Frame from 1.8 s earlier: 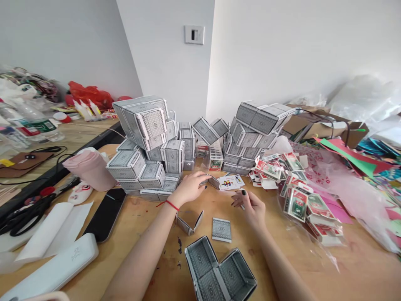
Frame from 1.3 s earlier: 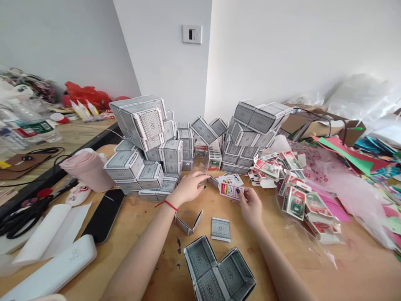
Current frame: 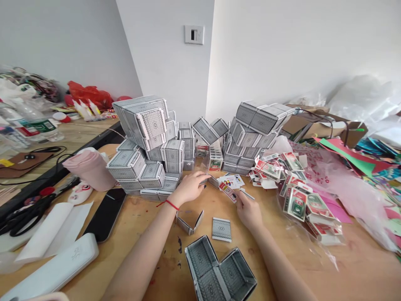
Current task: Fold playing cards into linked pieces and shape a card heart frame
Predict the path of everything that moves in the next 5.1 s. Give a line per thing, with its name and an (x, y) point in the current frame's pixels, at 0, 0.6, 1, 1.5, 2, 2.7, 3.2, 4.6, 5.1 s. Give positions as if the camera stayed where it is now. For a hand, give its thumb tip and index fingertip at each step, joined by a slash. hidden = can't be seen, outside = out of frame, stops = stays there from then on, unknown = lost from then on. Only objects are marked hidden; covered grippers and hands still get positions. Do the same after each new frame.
playing card with colorful printed face: (228, 192) (221, 195) (219, 195) (227, 195) (225, 197) (224, 199) (223, 198) (228, 196) (225, 194)
left hand: (203, 186)/(211, 177) (204, 185)/(211, 177) (206, 187)/(212, 180) (204, 184)/(209, 180) (205, 184)/(208, 180) (206, 184)/(208, 181) (206, 185)/(208, 181) (210, 188)/(212, 190) (205, 189)/(206, 191)
right hand: (239, 199)/(233, 195) (228, 198)/(229, 203) (228, 203)/(226, 207) (238, 200)/(232, 199) (234, 201)/(230, 199) (232, 201)/(228, 199) (232, 201)/(227, 197) (237, 198)/(230, 195) (232, 197)/(227, 200)

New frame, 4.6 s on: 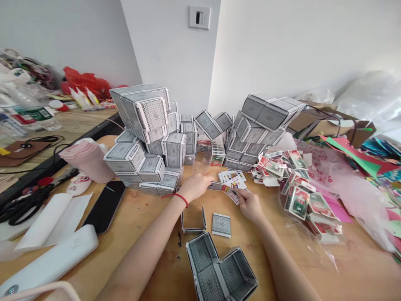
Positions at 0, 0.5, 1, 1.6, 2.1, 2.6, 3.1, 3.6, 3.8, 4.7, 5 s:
chain of linked folded cards (heart frame): (193, 217) (192, 217) (190, 208) stops
playing card with colorful printed face: (229, 192) (226, 190) (227, 189) (225, 191) (224, 190) stops
left hand: (210, 183)/(212, 186) (206, 185)/(207, 187) (209, 185)/(208, 192) stops
right hand: (237, 194)/(231, 191) (233, 193)/(228, 196) (237, 190)/(231, 190) (235, 194)/(228, 190) (232, 194)/(225, 191) (230, 192)/(223, 191) (229, 192)/(222, 190) (225, 192)/(219, 189) (224, 190)/(221, 192) (228, 188)/(224, 191) (228, 189)/(227, 193)

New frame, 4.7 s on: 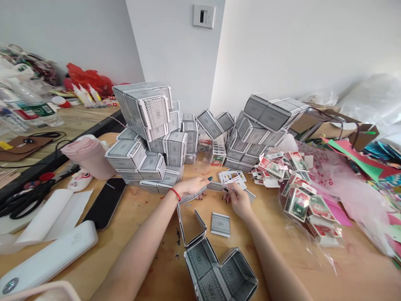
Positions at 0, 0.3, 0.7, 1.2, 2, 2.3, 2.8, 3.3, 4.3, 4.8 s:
chain of linked folded cards (heart frame): (190, 209) (191, 209) (191, 210) (191, 211) (191, 218) (191, 218) (192, 218) (195, 219) (196, 216) (198, 215)
playing card with colorful printed face: (222, 187) (222, 188) (221, 189) (220, 188) (221, 187) (221, 189) (216, 193) (216, 192) (212, 182) (211, 185)
folded square gray card piece: (220, 224) (220, 224) (220, 224) (220, 224) (220, 224) (220, 224) (220, 224) (220, 224) (220, 224) (222, 201)
left hand: (212, 180)/(208, 190) (213, 180)/(208, 191) (213, 181)/(210, 189) (213, 180)/(209, 189) (212, 180)/(216, 183) (212, 181)/(217, 183) (213, 182)/(218, 185) (219, 189)/(218, 191) (201, 179)/(214, 174) (200, 183)/(213, 184)
right hand: (228, 188)/(224, 190) (228, 189)/(227, 193) (224, 190)/(225, 194) (221, 191)/(222, 193) (228, 187)/(219, 186) (225, 189)/(219, 185) (218, 189)/(214, 194) (218, 193)/(214, 198) (226, 241)/(219, 213) (221, 209)/(222, 195)

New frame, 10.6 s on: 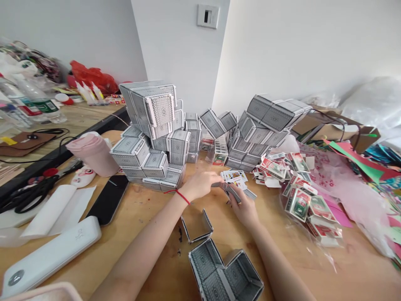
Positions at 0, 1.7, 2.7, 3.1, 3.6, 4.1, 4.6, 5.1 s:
folded square gray card piece: (233, 193) (228, 196) (224, 193) (225, 196) stops
right hand: (231, 195)/(228, 187) (226, 198)/(224, 194) (226, 193)/(222, 187) (225, 194)/(222, 196) stops

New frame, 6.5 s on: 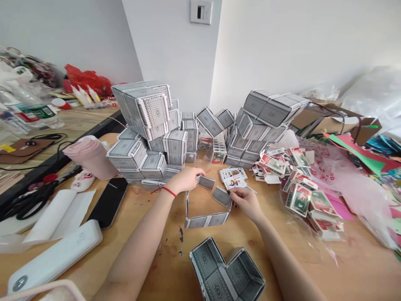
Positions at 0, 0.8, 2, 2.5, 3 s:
joker playing card: (232, 174) (232, 174) (239, 174) (227, 181) (227, 181)
left hand: (196, 179)/(207, 176) (209, 183)/(214, 182) (197, 190)/(202, 192) (193, 190)/(203, 182) (191, 187)/(201, 182)
right hand: (229, 193)/(227, 197) (230, 189)/(223, 181) (246, 180)/(247, 183) (231, 186)/(227, 186) (231, 187)/(227, 190)

